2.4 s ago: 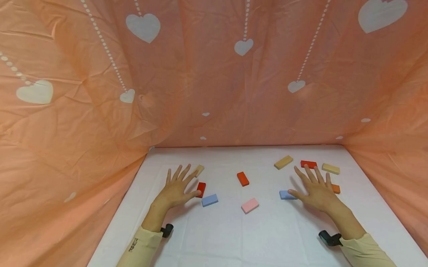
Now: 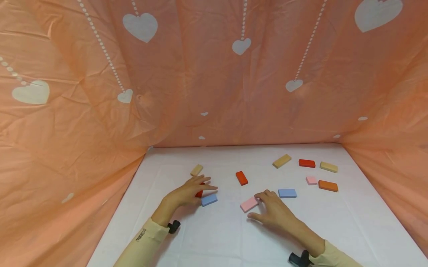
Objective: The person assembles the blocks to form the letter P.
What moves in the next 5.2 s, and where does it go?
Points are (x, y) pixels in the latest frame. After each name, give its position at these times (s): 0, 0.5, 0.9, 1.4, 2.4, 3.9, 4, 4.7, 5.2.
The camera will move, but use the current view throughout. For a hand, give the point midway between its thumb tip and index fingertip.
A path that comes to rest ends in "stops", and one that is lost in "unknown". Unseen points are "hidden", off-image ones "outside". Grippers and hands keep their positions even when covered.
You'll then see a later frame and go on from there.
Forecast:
pink rectangular block: (249, 204) (247, 206) (245, 207) (243, 207) (224, 217) (219, 221) stops
light blue block: (209, 200) (211, 200) (214, 200) (214, 200) (219, 195) (221, 199) stops
left hand: (204, 195) (206, 200) (209, 200) (207, 200) (212, 195) (214, 199) stops
right hand: (248, 208) (244, 209) (243, 209) (242, 211) (225, 220) (220, 225) stops

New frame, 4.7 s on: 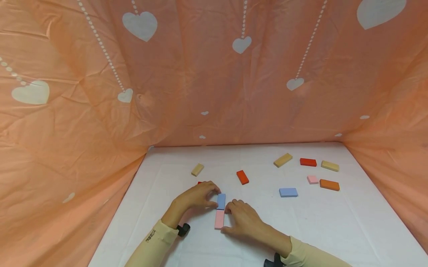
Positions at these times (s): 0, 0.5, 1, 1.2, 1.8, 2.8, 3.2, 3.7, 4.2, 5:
red block: (199, 182) (199, 182) (199, 182) (199, 182) (199, 182) (202, 189) (207, 188) (214, 186) (219, 186) (221, 187)
left hand: (214, 201) (214, 201) (209, 193) (205, 191) (195, 190) (196, 190) (201, 189) (209, 187) (213, 187) (215, 188)
right hand: (221, 224) (220, 223) (218, 214) stops

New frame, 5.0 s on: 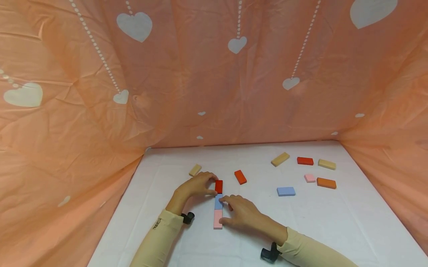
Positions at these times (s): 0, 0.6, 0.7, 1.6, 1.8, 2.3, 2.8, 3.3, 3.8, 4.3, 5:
natural wood block: (195, 171) (195, 171) (195, 171) (195, 171) (195, 171) (195, 171) (195, 171) (195, 171) (195, 171) (196, 170) (208, 172)
left hand: (213, 188) (213, 188) (213, 187) (199, 177) (196, 175) (192, 173) (191, 170) (192, 171) (192, 171) (192, 172) (204, 173)

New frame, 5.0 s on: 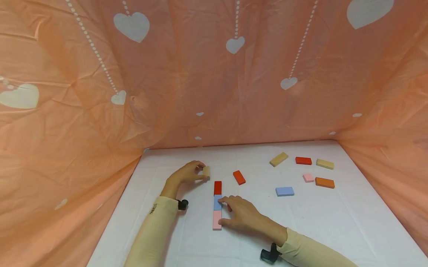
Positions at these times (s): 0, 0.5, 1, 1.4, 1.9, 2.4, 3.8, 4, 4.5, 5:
natural wood block: (206, 173) (215, 174) (217, 175) stops
left hand: (202, 174) (211, 175) (213, 176) (214, 176) (214, 176) (214, 177) (213, 189) stops

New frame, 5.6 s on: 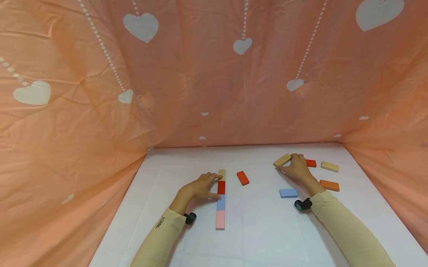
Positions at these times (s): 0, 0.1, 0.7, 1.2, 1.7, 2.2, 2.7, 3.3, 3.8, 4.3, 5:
long natural wood block: (282, 160) (281, 160) (264, 158) (251, 159) (240, 159) (232, 160) (227, 160) (225, 161) stops
right hand: (281, 162) (280, 162) (263, 160) (249, 161) (237, 161) (229, 161) (225, 161) (222, 161) stops

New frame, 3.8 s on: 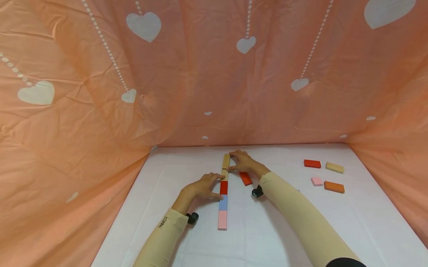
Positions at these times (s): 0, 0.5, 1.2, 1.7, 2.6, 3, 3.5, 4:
right hand: (224, 161) (223, 161) (224, 160) (231, 160) (242, 177) (243, 181) (243, 182) (245, 179)

